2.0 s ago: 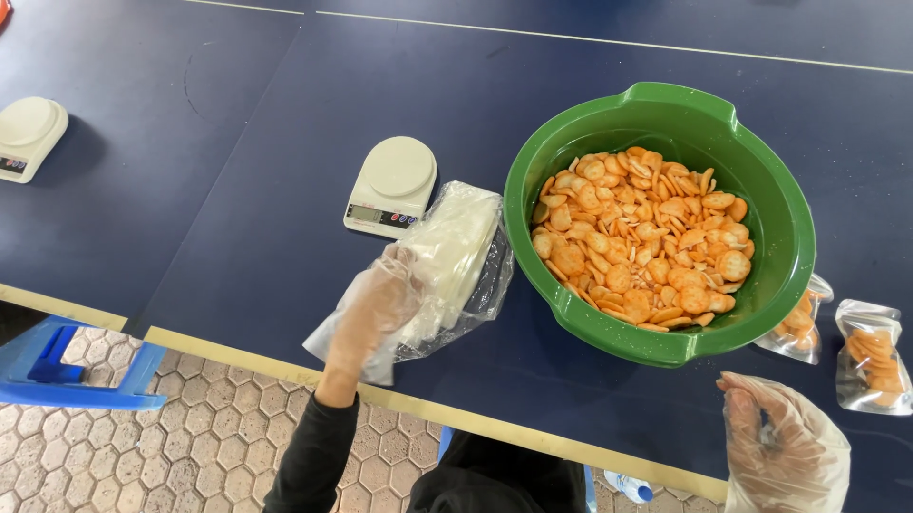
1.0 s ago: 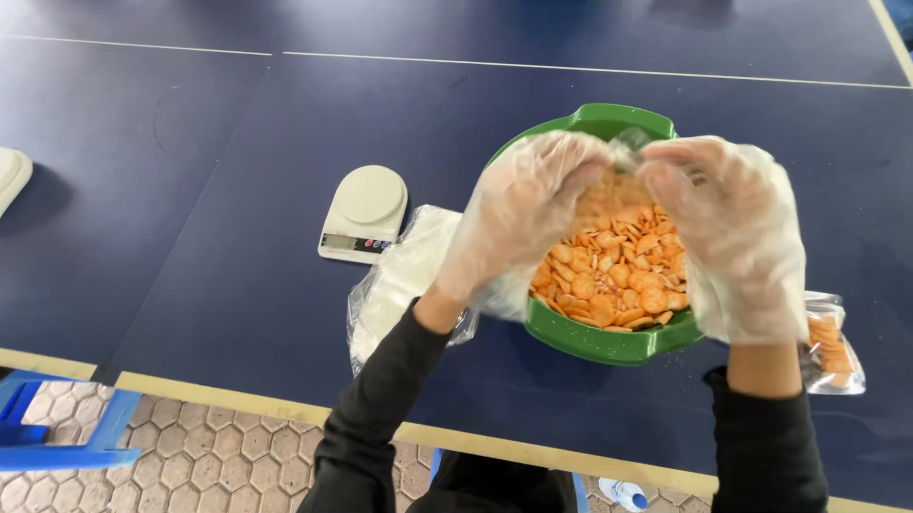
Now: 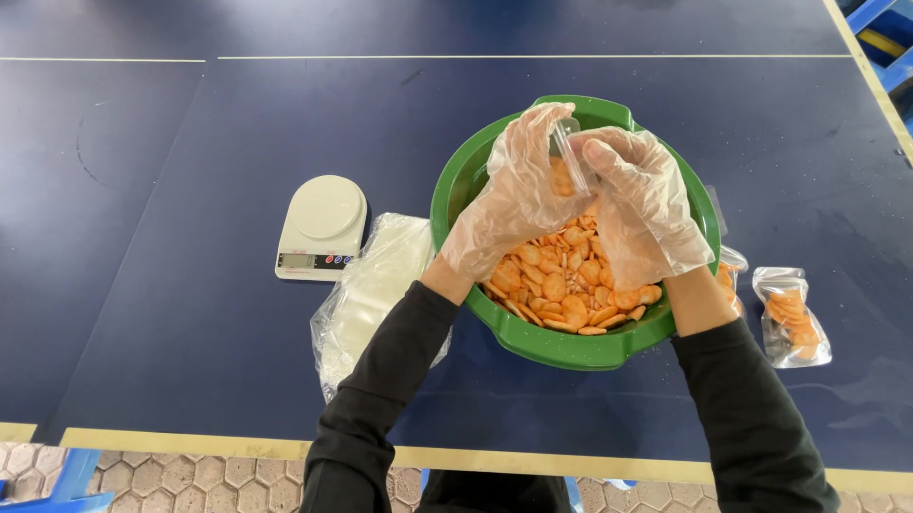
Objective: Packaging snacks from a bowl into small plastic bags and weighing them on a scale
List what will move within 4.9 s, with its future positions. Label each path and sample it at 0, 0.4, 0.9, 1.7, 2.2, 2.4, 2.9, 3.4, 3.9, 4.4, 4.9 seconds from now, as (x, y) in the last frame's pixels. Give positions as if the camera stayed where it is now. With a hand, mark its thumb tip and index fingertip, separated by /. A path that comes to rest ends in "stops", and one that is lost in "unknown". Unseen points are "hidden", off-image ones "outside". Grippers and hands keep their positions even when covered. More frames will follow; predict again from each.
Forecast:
small clear plastic zip bag: (569, 161) (567, 167) (569, 173) (577, 179) (580, 177) (579, 179) (580, 177) (576, 154) (575, 169) (585, 174) (588, 176)
left hand: (598, 191)/(574, 122) (613, 189)/(561, 119) (614, 206)/(577, 131) (621, 216)/(600, 148) (619, 235)/(600, 159) (620, 237)/(601, 159) (619, 233)/(593, 138) (617, 214)/(572, 110) (603, 197)/(573, 129) (616, 236)/(588, 136) (614, 247)/(590, 140)
right hand: (580, 144)/(570, 141) (578, 150)/(564, 146) (580, 157)/(566, 154) (589, 169)/(580, 155) (586, 170)/(579, 150) (586, 169)/(578, 150) (602, 150)/(590, 146) (573, 165)/(576, 162) (578, 166)/(580, 160) (606, 144)/(591, 156) (594, 151)/(590, 161)

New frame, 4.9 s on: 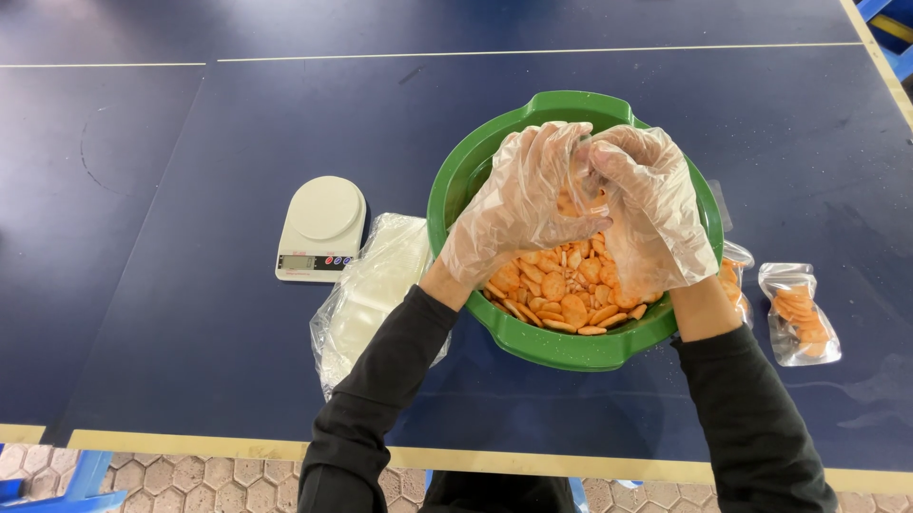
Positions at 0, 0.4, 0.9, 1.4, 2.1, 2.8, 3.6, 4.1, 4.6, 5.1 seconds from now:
small clear plastic zip bag: (582, 175) (583, 175) (583, 177) (585, 177) (584, 179) (578, 176) (581, 136) (605, 135) (616, 122) (605, 123)
left hand: (611, 247)/(584, 138) (609, 245)/(582, 141) (608, 248)/(589, 140) (609, 248)/(581, 148) (610, 243)/(590, 147) (600, 239)/(575, 150) (592, 181)/(574, 164) (539, 181)/(545, 170) (557, 184)/(563, 158) (553, 185)/(555, 160)
right hand: (587, 150)/(584, 159) (584, 149)/(582, 158) (583, 148)/(579, 161) (584, 156)/(582, 156) (583, 161)/(576, 153) (575, 174)/(570, 175) (584, 155)/(575, 159) (578, 163)/(574, 160) (569, 175)/(575, 177) (569, 177)/(582, 181)

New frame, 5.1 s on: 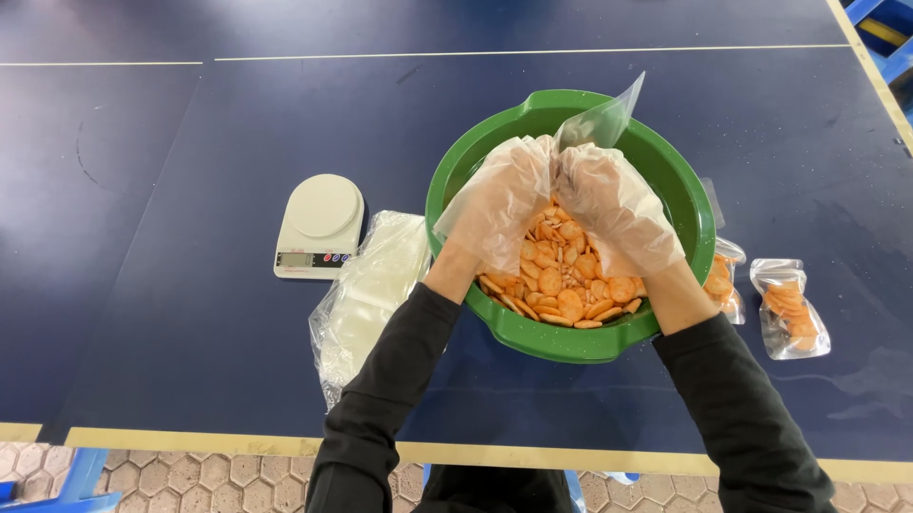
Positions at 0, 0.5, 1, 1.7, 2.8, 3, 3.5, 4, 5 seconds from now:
small clear plastic zip bag: (598, 123) (595, 117) (584, 111) (554, 114) (580, 167) (579, 168) (570, 164) (554, 155) (542, 154)
left hand: (548, 182)/(549, 158) (557, 160)/(553, 140) (553, 151)/(547, 140) (566, 150)/(554, 135) (582, 176)/(565, 162) (576, 190)/(565, 163) (544, 167)/(581, 150) (570, 181)/(551, 143) (574, 189)/(551, 131)
right hand: (563, 176)/(576, 180) (550, 178)/(565, 184) (549, 171)/(570, 180) (563, 146)/(575, 160) (580, 154)/(569, 161) (577, 160)/(569, 152) (592, 129)/(575, 138) (574, 180)/(586, 167) (589, 153)/(580, 150)

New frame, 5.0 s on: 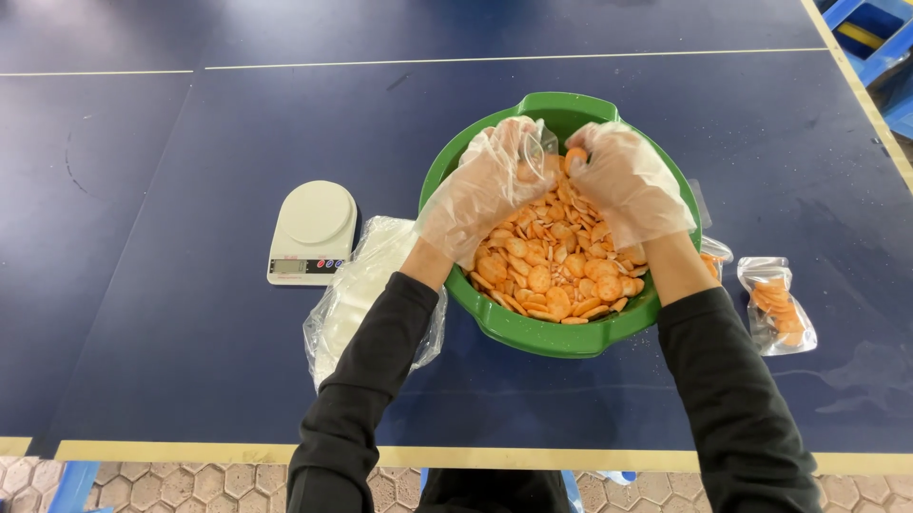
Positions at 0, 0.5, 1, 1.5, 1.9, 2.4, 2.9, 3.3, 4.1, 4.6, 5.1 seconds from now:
small clear plastic zip bag: (534, 157) (539, 150) (525, 140) (533, 142) (542, 154) (545, 156) (543, 151) (533, 148) (537, 156) stops
round orange cracker: (576, 160) (558, 126) hidden hidden hidden hidden hidden hidden hidden hidden hidden
round orange cracker: hidden hidden hidden (582, 139) (556, 134) (536, 168) hidden hidden hidden hidden hidden
round orange cracker: hidden hidden hidden hidden hidden hidden hidden (568, 169) (554, 135) (535, 169) hidden
left hand: (566, 190)/(542, 133) (560, 161)/(536, 120) (558, 154)/(520, 116) (561, 157)/(525, 124) (565, 165)/(539, 135) (568, 175)/(540, 142) (566, 161)/(535, 122) (555, 158)/(520, 129) (562, 163)/(533, 129) (564, 167)/(533, 130) (563, 164)/(534, 137)
right hand: (580, 154)/(572, 152) (559, 118)/(573, 104) (588, 125)/(576, 133) (565, 146)/(564, 143) (561, 134)/(560, 117) (566, 134)/(554, 156) (618, 105)/(579, 135) (565, 183)/(569, 173) (571, 134)/(571, 117) (571, 117)/(556, 130) (578, 121)/(551, 127)

